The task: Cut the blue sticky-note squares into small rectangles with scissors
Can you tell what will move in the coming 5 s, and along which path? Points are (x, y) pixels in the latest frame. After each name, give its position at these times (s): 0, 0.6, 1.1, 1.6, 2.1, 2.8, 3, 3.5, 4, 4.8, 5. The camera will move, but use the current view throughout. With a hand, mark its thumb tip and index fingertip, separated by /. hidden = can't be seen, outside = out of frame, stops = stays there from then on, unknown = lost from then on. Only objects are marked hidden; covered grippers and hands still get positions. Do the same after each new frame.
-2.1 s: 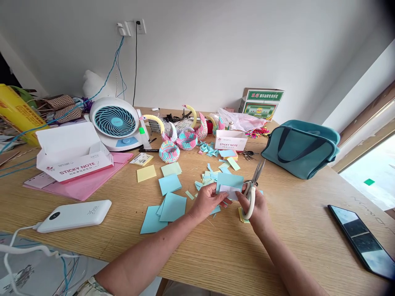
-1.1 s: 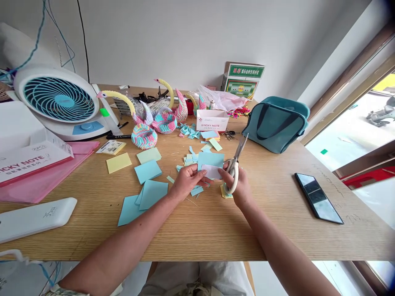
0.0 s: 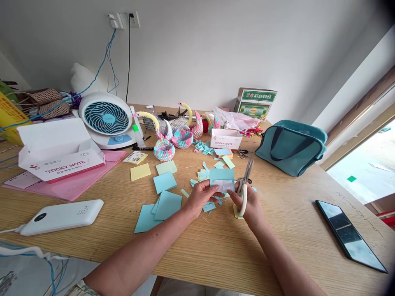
small white paper template: (223, 186) (221, 186) (223, 189) (224, 194) (227, 193) stops

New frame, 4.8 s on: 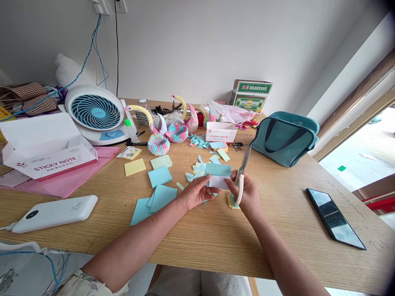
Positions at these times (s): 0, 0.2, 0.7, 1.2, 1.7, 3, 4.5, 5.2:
small white paper template: (219, 183) (220, 181) (220, 182) (221, 184) (221, 185) (218, 186) (212, 177) (212, 177)
left hand: (212, 174)/(213, 180) (214, 176)/(215, 181) (218, 180)/(217, 184) stops

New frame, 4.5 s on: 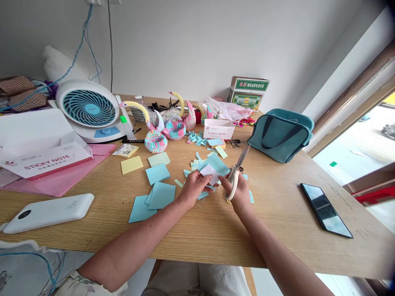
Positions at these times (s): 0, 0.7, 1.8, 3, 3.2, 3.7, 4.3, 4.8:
left hand: (217, 174)/(214, 175) (217, 175)/(214, 176) (211, 174)/(215, 173) (212, 175)/(214, 170) (212, 175)/(215, 169) (214, 175)/(215, 170) (211, 173)/(214, 168) (210, 172)/(214, 167)

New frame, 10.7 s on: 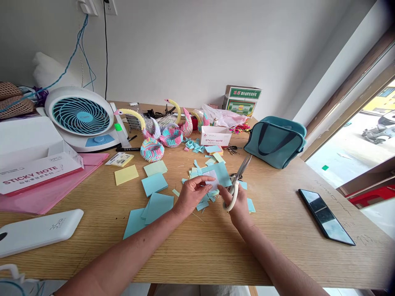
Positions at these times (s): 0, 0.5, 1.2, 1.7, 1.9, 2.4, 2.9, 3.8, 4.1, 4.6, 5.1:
white-handled scissors: (236, 179) (236, 179) (235, 180) (235, 179) (235, 179) (235, 180) (235, 180) (224, 183) (222, 185) (218, 190) (214, 190)
blue sticky-note square: (219, 174) (218, 173) (218, 174) (218, 173) (218, 173) (219, 174) (218, 173) (198, 159) (196, 157) (193, 153) (204, 162)
small white paper template: (211, 179) (211, 179) (210, 179) (210, 178) (210, 178) (210, 179) (210, 178) (194, 165) (192, 164) (189, 160) (198, 169)
left hand: (214, 186)/(215, 181) (212, 186)/(215, 176) (213, 185)/(214, 174) (213, 185)/(215, 178) (213, 185)/(215, 180) (212, 185)/(214, 179) (212, 185)/(214, 177) (196, 170)/(196, 161) (193, 168)/(193, 159) (190, 165)/(189, 155) (200, 173)/(200, 164)
right hand: (218, 184)/(227, 190) (218, 184)/(227, 189) (217, 185)/(226, 192) (217, 185)/(225, 190) (217, 185)/(225, 191) (217, 185)/(225, 191) (217, 185)/(224, 190) (218, 191)/(216, 191) (216, 193)/(216, 198) (212, 197)/(223, 209) (209, 197)/(218, 210)

